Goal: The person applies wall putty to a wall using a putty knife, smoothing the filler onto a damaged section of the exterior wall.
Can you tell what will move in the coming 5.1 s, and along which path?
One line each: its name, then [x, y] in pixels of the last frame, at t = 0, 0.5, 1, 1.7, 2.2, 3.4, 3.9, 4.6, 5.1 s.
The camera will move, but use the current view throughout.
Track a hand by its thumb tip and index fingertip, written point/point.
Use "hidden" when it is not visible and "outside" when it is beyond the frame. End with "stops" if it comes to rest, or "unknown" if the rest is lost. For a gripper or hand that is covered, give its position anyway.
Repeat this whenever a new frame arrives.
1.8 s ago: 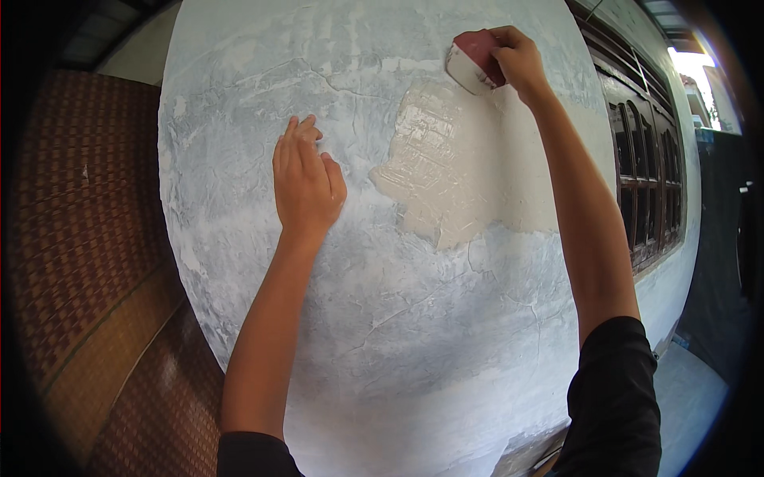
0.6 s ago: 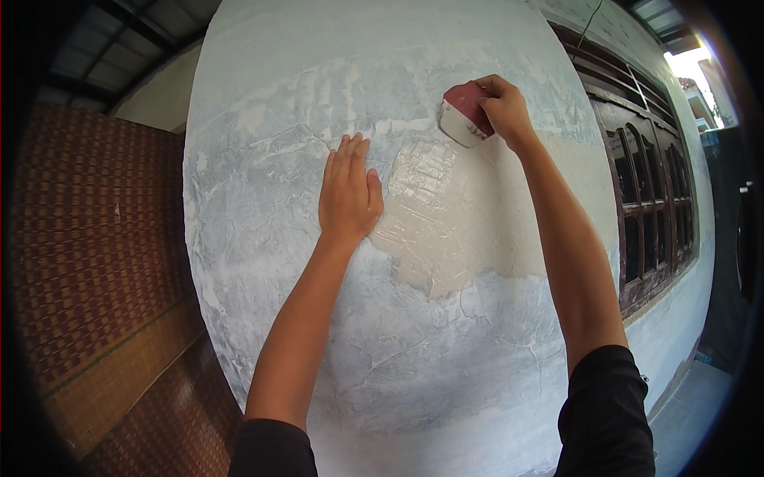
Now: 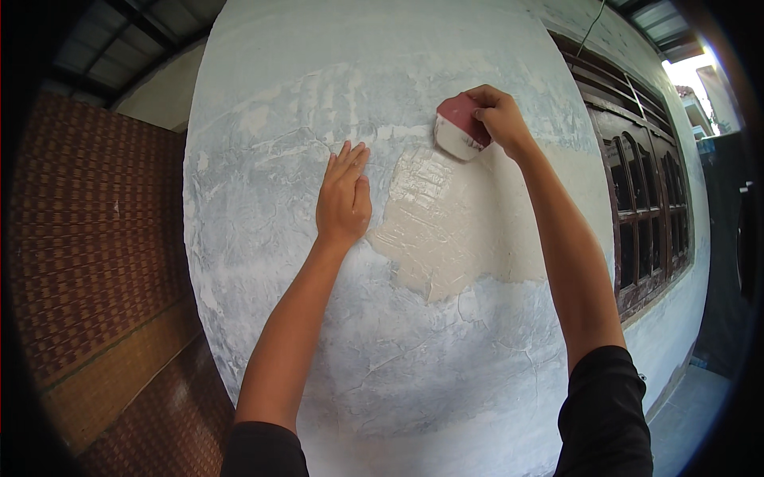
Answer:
red putty knife: [462, 126] [481, 115] [512, 244] [593, 401] [636, 468] outside [631, 472] [631, 473] outside
left hand: [360, 176]/[366, 151] [360, 176]/[369, 154] [370, 197]/[375, 176] [539, 439]/[545, 435] outside outside outside outside outside
right hand: [482, 115]/[468, 97] [500, 106]/[493, 91] [534, 241]/[535, 228] [608, 396]/[612, 392] [647, 462]/[649, 458] outside/[640, 474] [634, 474]/[633, 473] stops

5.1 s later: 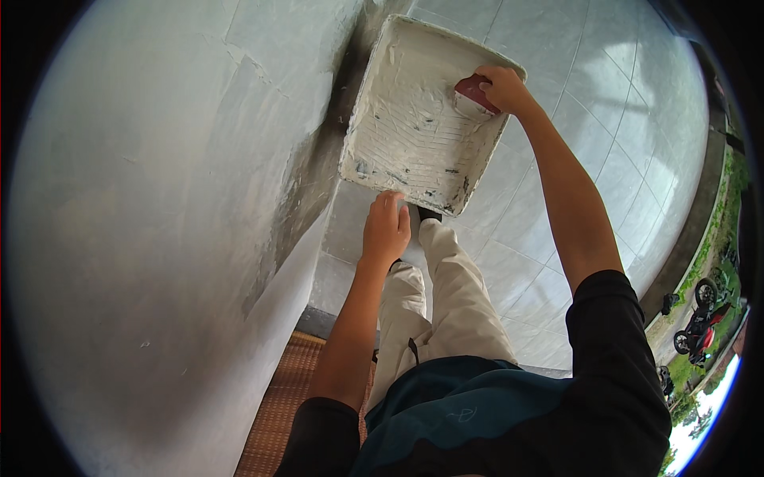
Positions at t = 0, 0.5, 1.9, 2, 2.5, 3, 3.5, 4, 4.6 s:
red putty knife: [475, 98] [456, 125] [290, 288] [261, 311] [185, 449] outside hidden hidden hidden
left hand: [404, 209]/[401, 195] [399, 211]/[396, 197] [256, 358]/[236, 353] [246, 372]/[226, 370] [217, 449]/[203, 456] outside outside unknown
right hand: [482, 85]/[474, 74] [462, 112]/[451, 100] [294, 282]/[279, 271] [265, 308]/[250, 299] [181, 454]/[172, 446] outside unknown

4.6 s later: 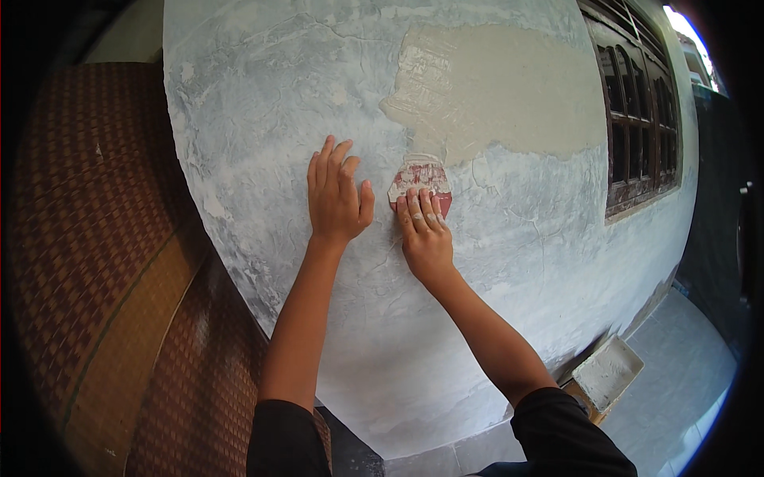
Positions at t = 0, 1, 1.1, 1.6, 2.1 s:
red putty knife: [420, 190] [452, 115] [437, 137] [459, 109] [475, 116]
left hand: [364, 178]/[356, 157] [362, 146]/[352, 126] stops
right hand: [406, 223]/[404, 197] [466, 109]/[453, 86] [458, 120]/[444, 98] [470, 102]/[458, 81] [485, 109]/[479, 89]

